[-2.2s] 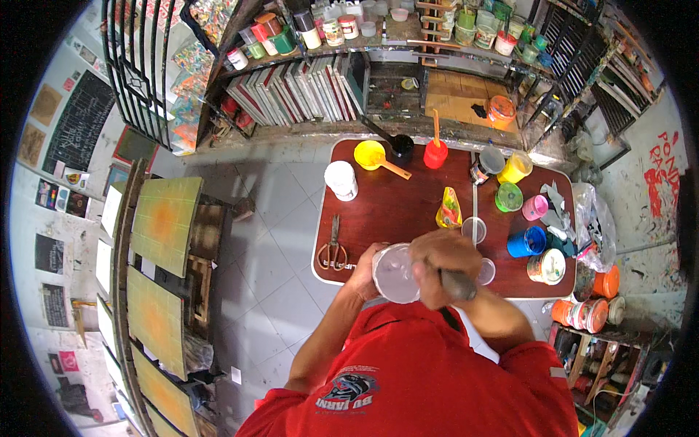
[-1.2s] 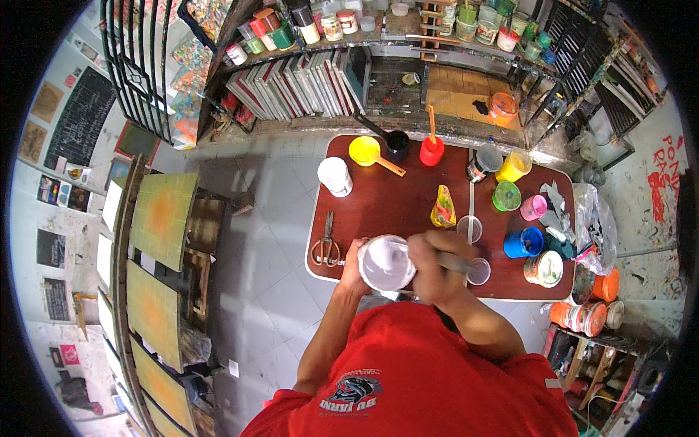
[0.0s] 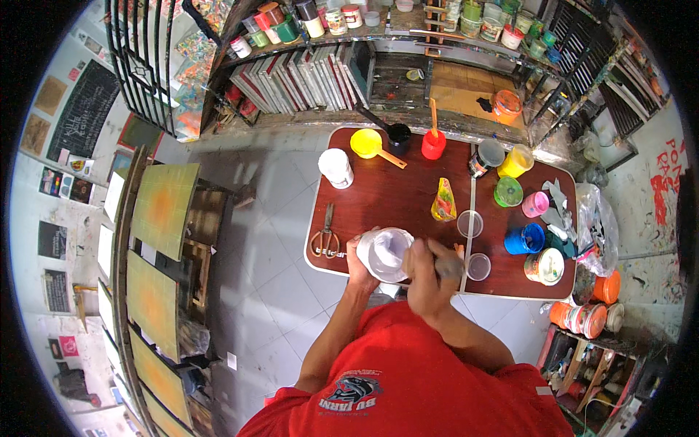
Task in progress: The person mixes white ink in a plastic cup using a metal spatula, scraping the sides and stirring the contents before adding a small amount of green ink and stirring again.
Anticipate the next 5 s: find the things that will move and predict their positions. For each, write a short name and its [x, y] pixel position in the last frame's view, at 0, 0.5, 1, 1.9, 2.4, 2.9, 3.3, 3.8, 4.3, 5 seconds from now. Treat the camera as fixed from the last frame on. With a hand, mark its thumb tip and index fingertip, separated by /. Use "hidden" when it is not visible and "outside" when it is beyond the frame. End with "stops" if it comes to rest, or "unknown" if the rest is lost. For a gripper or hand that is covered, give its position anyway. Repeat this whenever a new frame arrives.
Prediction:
white plastic ink cup: [386, 255] [388, 252] [382, 260] [381, 272] [379, 272] [387, 249] [386, 243] [377, 245] [391, 264] [403, 251]
metal spatula: [424, 260] [431, 259] [443, 287] [441, 300] [430, 293] [434, 260] [428, 264] [443, 262] [418, 280] [438, 316]
left hand: [359, 239]/[382, 229] [358, 232]/[383, 223] [372, 242]/[393, 245] [375, 245]/[398, 252] [372, 239]/[396, 252] [351, 236]/[378, 226] [352, 235]/[376, 221] [341, 228]/[369, 207] [362, 231]/[395, 226] [364, 238]/[383, 227]
right hand: [422, 240]/[421, 266] [413, 243]/[415, 264] [409, 287]/[410, 293] [398, 291]/[406, 292] [404, 293]/[418, 301] [424, 249]/[425, 256] [433, 243]/[419, 270] [446, 236]/[442, 272] [381, 284]/[394, 286] [412, 313]/[424, 322]

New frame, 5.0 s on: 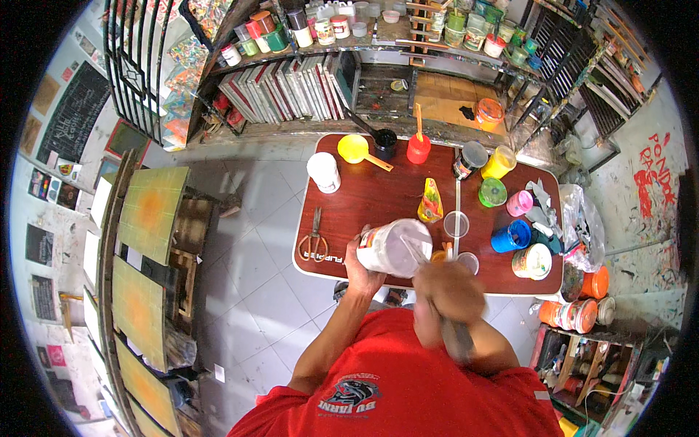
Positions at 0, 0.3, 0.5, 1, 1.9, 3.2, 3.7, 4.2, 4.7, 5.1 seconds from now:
white plastic ink cup: [394, 248] [394, 256] [383, 254] [383, 249] [385, 252] [384, 249] [381, 257] [387, 257] [387, 267] [389, 270]
metal spatula: [439, 295] [451, 304] [422, 273] [438, 246] [443, 267] [428, 253] [411, 268] [405, 300] [430, 261] [420, 295]
left hand: [355, 236]/[373, 225] [357, 240]/[373, 227] [352, 242]/[370, 229] [347, 234]/[362, 222] [363, 236]/[386, 227] [358, 241]/[378, 231] [357, 244]/[381, 235] [361, 243]/[386, 236] [360, 245]/[388, 243] [360, 248]/[387, 246]
right hand: [413, 293]/[425, 303] [414, 290]/[419, 302] [410, 266]/[410, 277] [442, 221]/[432, 249] [419, 281]/[431, 284] [415, 240]/[415, 269] [394, 254]/[401, 270] [395, 293]/[404, 298] [408, 264]/[415, 275] [405, 307]/[419, 311]

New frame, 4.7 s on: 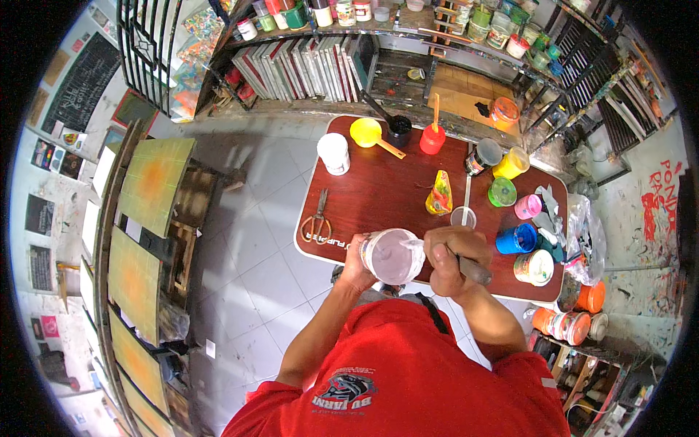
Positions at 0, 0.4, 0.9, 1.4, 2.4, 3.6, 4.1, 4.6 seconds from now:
white plastic ink cup: [392, 257] [393, 259] [396, 263] [388, 259] [394, 254] [387, 243] [385, 253] [388, 232]
metal spatula: [442, 257] [428, 291] [455, 247] [425, 275] [441, 238] [433, 244] [450, 259] [432, 243]
left hand: [366, 231]/[395, 232] [367, 234]/[394, 234] [370, 233]/[395, 238] [368, 232]/[395, 233] [369, 232]/[394, 227] [354, 233]/[375, 219] [350, 222]/[387, 212] [362, 219]/[387, 211]
right hand: [419, 258]/[425, 270] [411, 303]/[425, 308] [421, 274]/[427, 274] [413, 267]/[415, 271] [435, 225]/[430, 246] [441, 219]/[432, 249] [421, 262]/[425, 269] [423, 230]/[422, 250]

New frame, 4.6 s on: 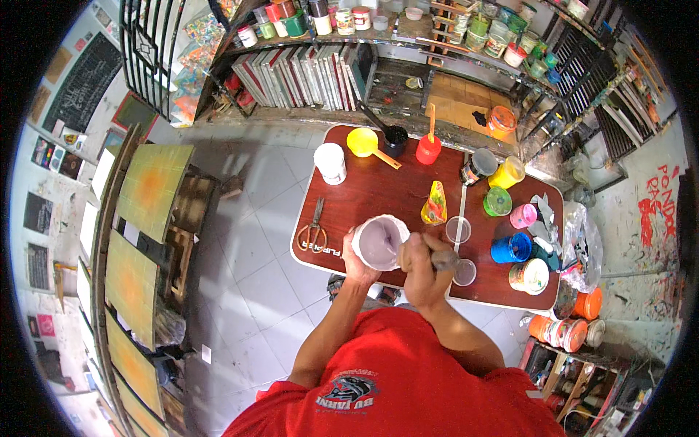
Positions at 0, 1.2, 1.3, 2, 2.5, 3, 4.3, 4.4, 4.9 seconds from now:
white plastic ink cup: [380, 243] [379, 251] [378, 247] [388, 246] [382, 262] [371, 263] [367, 264] [363, 261] [335, 260]
metal spatula: [421, 253] [421, 275] [436, 258] [415, 266] [434, 259] [411, 305] [428, 273] [392, 261] [346, 270]
left hand: [354, 230]/[379, 222] [346, 240]/[374, 226] [348, 238]/[376, 225] [356, 237]/[383, 228] [357, 240]/[385, 236] [353, 244]/[379, 240] [341, 242]/[367, 239] [337, 240]/[364, 237] [313, 241]/[341, 237]
right hand: [411, 241]/[411, 260] [426, 247]/[422, 272] [429, 241]/[429, 265] [401, 271]/[401, 281] [416, 248]/[422, 261] [404, 300]/[403, 303] [402, 272]/[398, 278] [379, 263]/[376, 265] [341, 261]/[344, 277]

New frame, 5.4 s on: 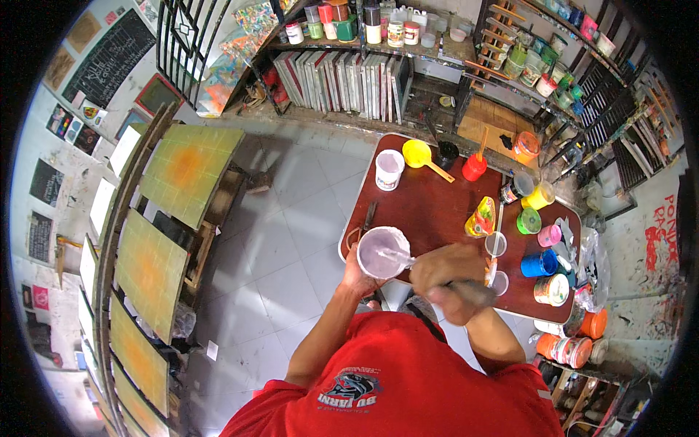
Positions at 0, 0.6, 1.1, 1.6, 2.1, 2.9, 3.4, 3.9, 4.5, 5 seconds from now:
white plastic ink cup: [383, 252] [360, 247] [356, 250] [353, 240] [356, 244] [365, 247] [369, 248] [348, 236] [352, 239] [357, 235]
metal spatula: [435, 274] [411, 246] [406, 255] [399, 257] [421, 272] [413, 271] [382, 258] [400, 280] [426, 271] [387, 246]
left hand: [366, 237]/[388, 233] [330, 233]/[352, 229] [327, 241]/[352, 236] [333, 238]/[354, 226] [332, 239]/[353, 228] [342, 236]/[364, 227] [343, 230]/[365, 221] [325, 227]/[347, 217] [335, 235]/[354, 225] [338, 233]/[365, 225]
right hand: [433, 290]/[433, 286] [438, 263]/[453, 246] [430, 274]/[443, 255] [433, 278]/[442, 257] [460, 291]/[473, 276] [451, 304]/[442, 299] [414, 284]/[410, 307] [429, 302]/[434, 327] [466, 305]/[462, 327] [412, 289]/[420, 275]

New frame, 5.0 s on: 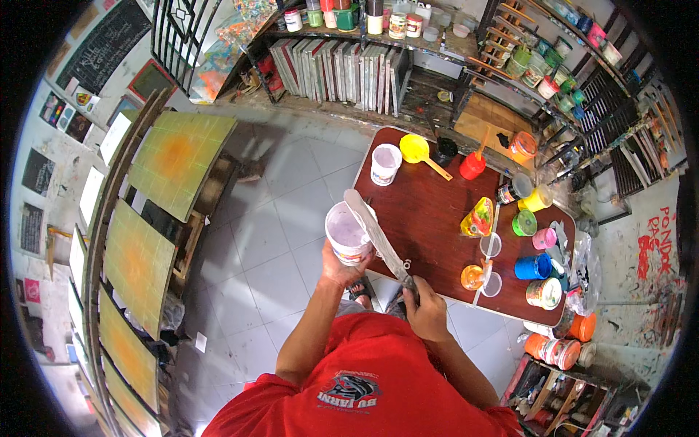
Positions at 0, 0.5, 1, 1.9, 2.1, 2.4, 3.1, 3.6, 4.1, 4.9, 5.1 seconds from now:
white plastic ink cup: [351, 233] [336, 226] [318, 231] [300, 292] [301, 290] [326, 276] [425, 262] [452, 263] [440, 261] stops
metal spatula: [382, 246] [422, 273] [450, 211] [397, 151] [398, 154] [402, 159] stops
clear round plastic lid: [490, 284] [490, 284] [490, 284] [490, 284] [490, 284] [490, 284] [503, 280] [517, 263] [491, 262] [487, 273] [485, 273]
left hand: [331, 230]/[359, 222] [319, 225]/[342, 218] [310, 229]/[332, 219] [295, 283]/[313, 275] [298, 280]/[316, 274] [322, 265]/[345, 263] [408, 245]/[430, 252] [441, 237]/[460, 247] [424, 233]/[445, 240] [431, 229]/[447, 242] [437, 228]/[451, 240]
right hand: [407, 292]/[415, 277] [463, 311]/[473, 296] [488, 265]/[497, 249] [404, 143]/[403, 139] [402, 150]/[401, 139] [510, 172]/[513, 164] [488, 292]/[501, 269] [500, 296]/[507, 242] [471, 292]/[473, 247] [459, 304]/[464, 259] [458, 305]/[457, 274]

